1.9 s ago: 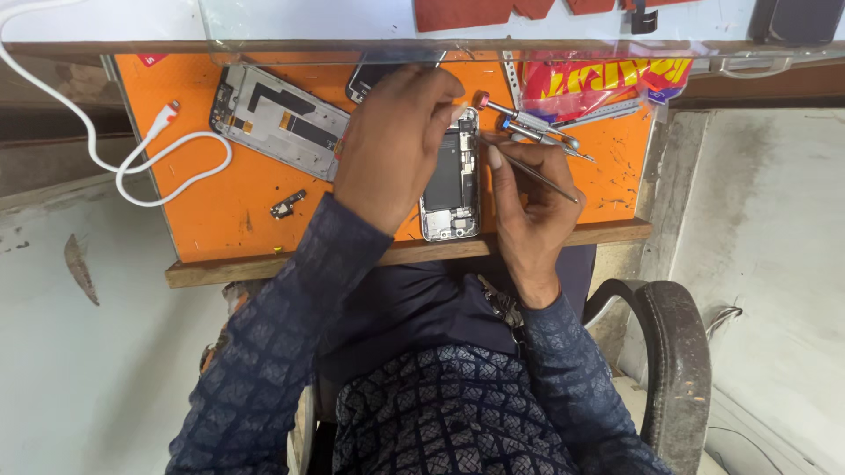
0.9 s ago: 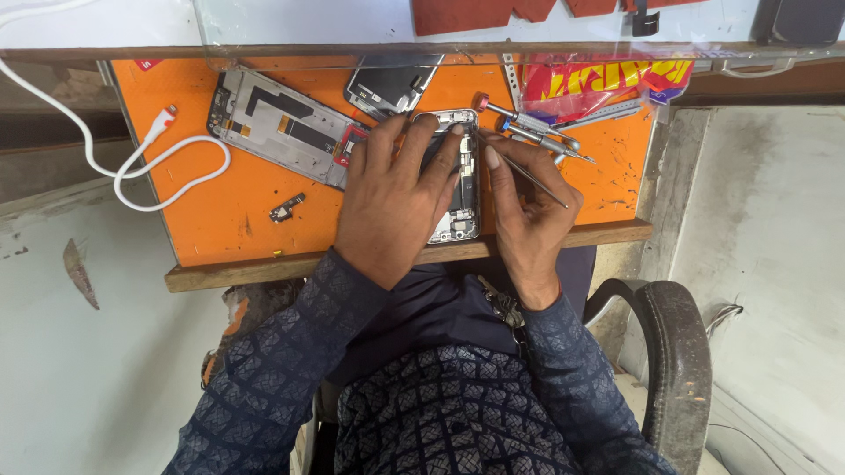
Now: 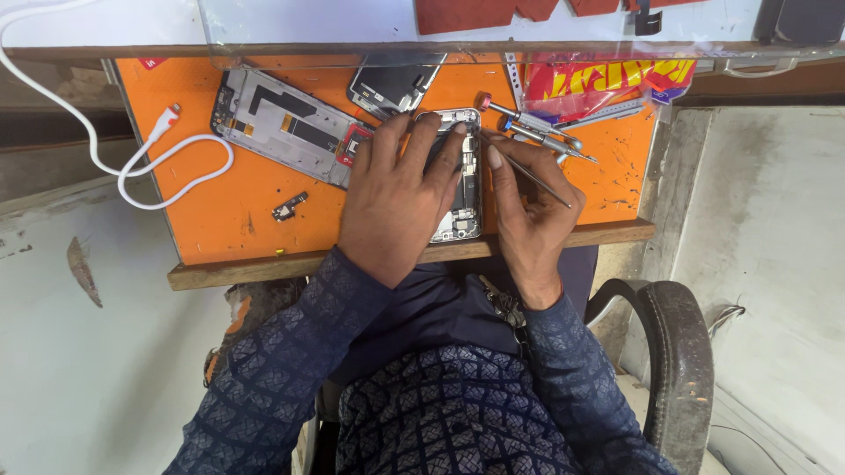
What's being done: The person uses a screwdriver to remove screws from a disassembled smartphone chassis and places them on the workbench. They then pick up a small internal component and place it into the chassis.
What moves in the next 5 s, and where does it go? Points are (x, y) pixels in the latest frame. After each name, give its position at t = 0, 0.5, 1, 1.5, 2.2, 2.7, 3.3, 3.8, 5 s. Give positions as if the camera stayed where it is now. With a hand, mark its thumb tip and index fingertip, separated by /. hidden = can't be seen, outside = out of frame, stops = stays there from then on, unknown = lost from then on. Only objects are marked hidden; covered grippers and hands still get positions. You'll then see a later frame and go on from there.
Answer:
thin metal tweezers: (527, 173) (525, 172) (526, 174) (555, 173) (537, 212) stops
red-capped precision screwdriver: (522, 117) (522, 117) (522, 117) (522, 117) (522, 117) (522, 117) (518, 106) (491, 196) (576, 167)
left hand: (455, 179)/(457, 126) (455, 176)/(462, 127) (456, 179)/(463, 128) (456, 179)/(466, 132) (457, 178)/(471, 138) (458, 177)/(472, 137) (467, 205)/(478, 178) (408, 252)/(404, 236) (285, 204)/(279, 186)
right hand: (494, 157)/(494, 145) (493, 157)/(495, 146) (495, 157)/(495, 147) (526, 160)/(529, 150) (603, 233)/(588, 213) (635, 159)/(625, 150) (538, 131)/(530, 103) (451, 223)/(475, 197) (552, 168)/(634, 151)

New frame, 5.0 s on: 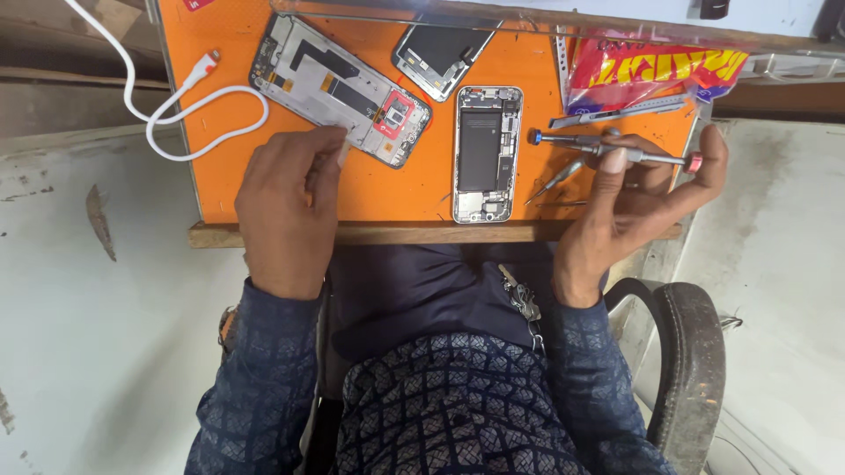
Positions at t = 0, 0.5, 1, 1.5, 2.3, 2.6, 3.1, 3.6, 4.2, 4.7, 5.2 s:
red-capped precision screwdriver: (629, 154) (625, 154) (624, 153) (619, 154) (623, 153) (630, 154) (584, 143) (563, 144) (570, 142) (560, 144) (562, 149)
tiny metal phone bracket: hidden hidden hidden hidden hidden (433, 138) (520, 147) (519, 158) (521, 154) (518, 158) (514, 160)
left hand: (338, 156)/(336, 137) (343, 146)/(339, 130) (329, 145)/(328, 129) (347, 140)/(347, 121) (352, 134)/(348, 117) (425, 151)/(417, 127) (511, 159)/(502, 137) (512, 169)/(507, 151) (507, 158)/(510, 137) (509, 164)/(508, 145) (506, 163)/(507, 147)
right hand: (622, 146)/(710, 136) (615, 145)/(703, 137) (609, 148)/(693, 139) (604, 149)/(686, 137) (617, 150)/(699, 138) (628, 154)/(698, 126) (544, 169)/(548, 147) (526, 164)/(531, 156) (532, 156)/(540, 157) (525, 161)/(535, 163) (522, 168)/(531, 162)

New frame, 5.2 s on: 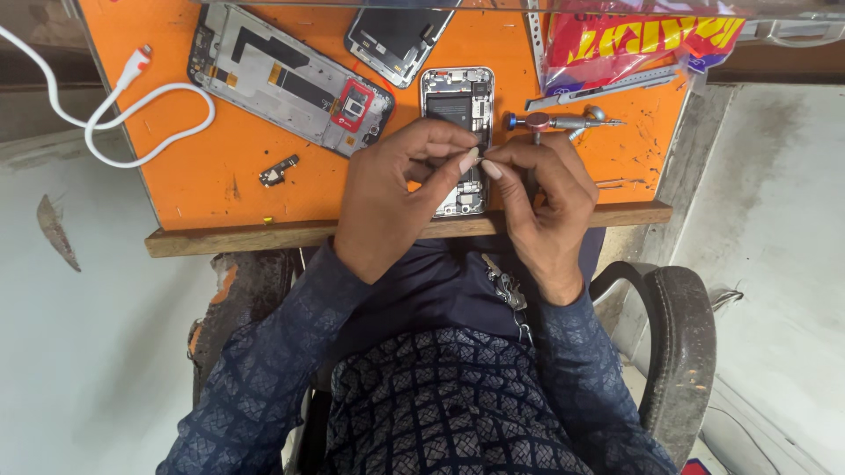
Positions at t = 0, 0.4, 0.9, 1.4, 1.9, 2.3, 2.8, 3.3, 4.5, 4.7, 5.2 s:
red-capped precision screwdriver: (537, 136) (538, 135) (539, 138) (551, 120) (526, 78) (524, 78) (526, 76) (539, 106) (563, 111) (592, 115) (489, 121)
tiny metal phone bracket: (481, 156) (483, 154) (479, 158) (485, 140) (472, 101) (470, 99) (471, 97) hidden hidden hidden hidden
left hand: (471, 160)/(472, 142) (472, 163)/(473, 144) (469, 159)/(470, 143) (445, 149)/(445, 129) (448, 162)/(454, 111) (448, 153)/(456, 102) (447, 151)/(461, 99) (450, 155)/(465, 97) (451, 150)/(467, 96) (444, 160)/(459, 106) (225, 140)/(206, 126)
right hand: (491, 163)/(500, 156) (494, 160)/(503, 156) (493, 160)/(500, 155) (506, 142)/(511, 138) (495, 106)/(498, 97) (491, 106)/(494, 97) (500, 103)/(492, 84) (506, 126)/(506, 111) (536, 134)/(529, 106) (559, 131)/(563, 84) (460, 132)/(593, 60)

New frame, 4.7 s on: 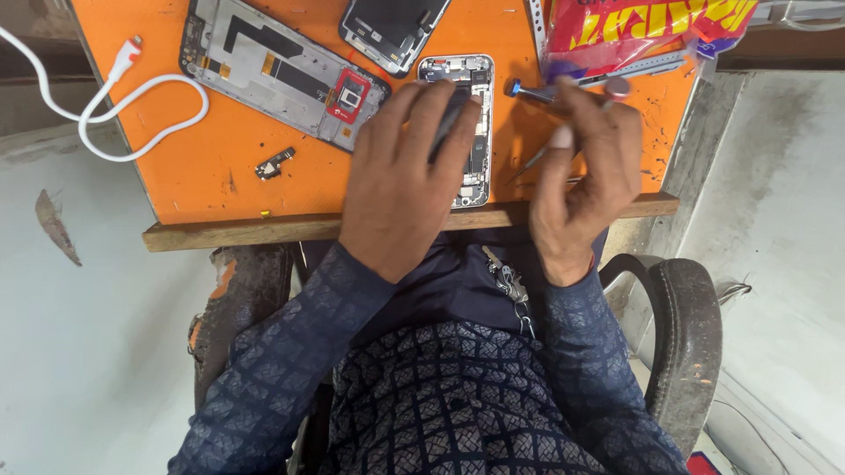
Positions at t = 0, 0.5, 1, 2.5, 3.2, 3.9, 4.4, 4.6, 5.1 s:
red-capped precision screwdriver: (603, 108) (499, 113) (367, 112) (374, 100) (368, 101) (360, 114) (362, 112) (357, 111) (380, 108)
left hand: (451, 154)/(467, 99) (230, 132)/(211, 117) (247, 121)/(232, 100) (303, 129)/(284, 104) (313, 140)/(284, 105) (331, 159)/(286, 96) (329, 156)/(289, 108) (329, 156)/(291, 112) (318, 142)/(295, 129)
right hand: (569, 126)/(574, 77) (469, 124)/(607, 51) (353, 118)/(397, 56) (361, 105)/(402, 65) (360, 105)/(395, 71) (350, 116)/(384, 61) (346, 111)/(382, 61) (350, 118)/(382, 67) (366, 104)/(417, 51)

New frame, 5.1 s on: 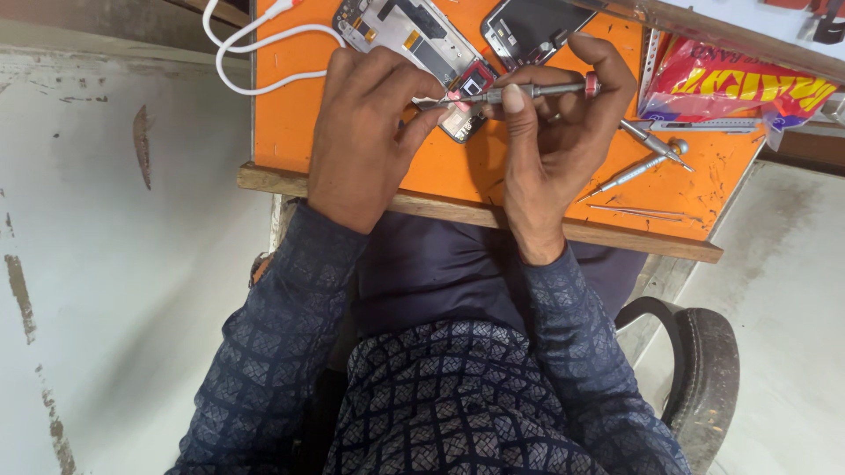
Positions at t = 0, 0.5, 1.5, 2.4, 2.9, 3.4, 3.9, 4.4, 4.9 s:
red-capped precision screwdriver: (520, 92) (526, 93) (577, 112) (611, 191) (600, 203) (594, 205) (611, 199) (709, 158) (698, 138)
left hand: (444, 113)/(433, 95) (443, 110)/(433, 100) (461, 118)/(461, 106) (506, 169)/(508, 156) (505, 170)/(510, 155) (505, 168)/(508, 156) (505, 161)/(513, 133) (535, 156)/(556, 117) (575, 162)/(590, 113)
right hand: (509, 86)/(575, 49) (516, 89)/(582, 52) (579, 105)/(651, 87) (614, 184)/(713, 183) (592, 193)/(682, 204) (580, 197)/(662, 206) (599, 187)/(691, 193) (707, 153)/(804, 152) (682, 134)/(778, 120)

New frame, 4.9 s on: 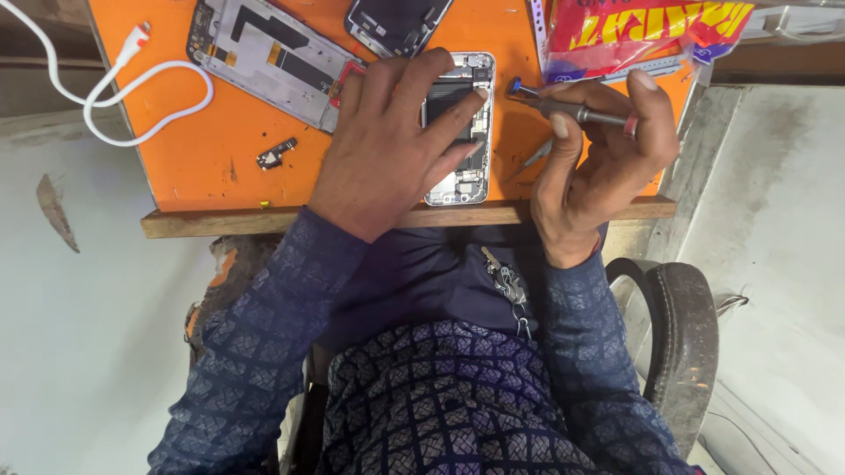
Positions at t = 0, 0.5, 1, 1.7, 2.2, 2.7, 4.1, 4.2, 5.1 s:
red-capped precision screwdriver: (572, 111) (559, 90) (539, 87) (530, 87) (515, 86) (512, 88) (393, 107) (358, 95) (340, 86)
left hand: (471, 153)/(468, 101) (464, 154)/(464, 87) (465, 152)/(464, 92) (464, 151)/(462, 91) (464, 147)/(460, 88) (460, 151)/(459, 90) (204, 85)/(202, 101) (232, 96)/(218, 92) (271, 112)/(257, 84)
right hand: (563, 107)/(638, 80) (554, 86)/(629, 56) (535, 83)/(596, 48) (526, 83)/(573, 43) (516, 79)/(531, 54) (524, 91)/(517, 57) (381, 112)/(432, 72) (348, 101)/(383, 62) (332, 97)/(360, 52)

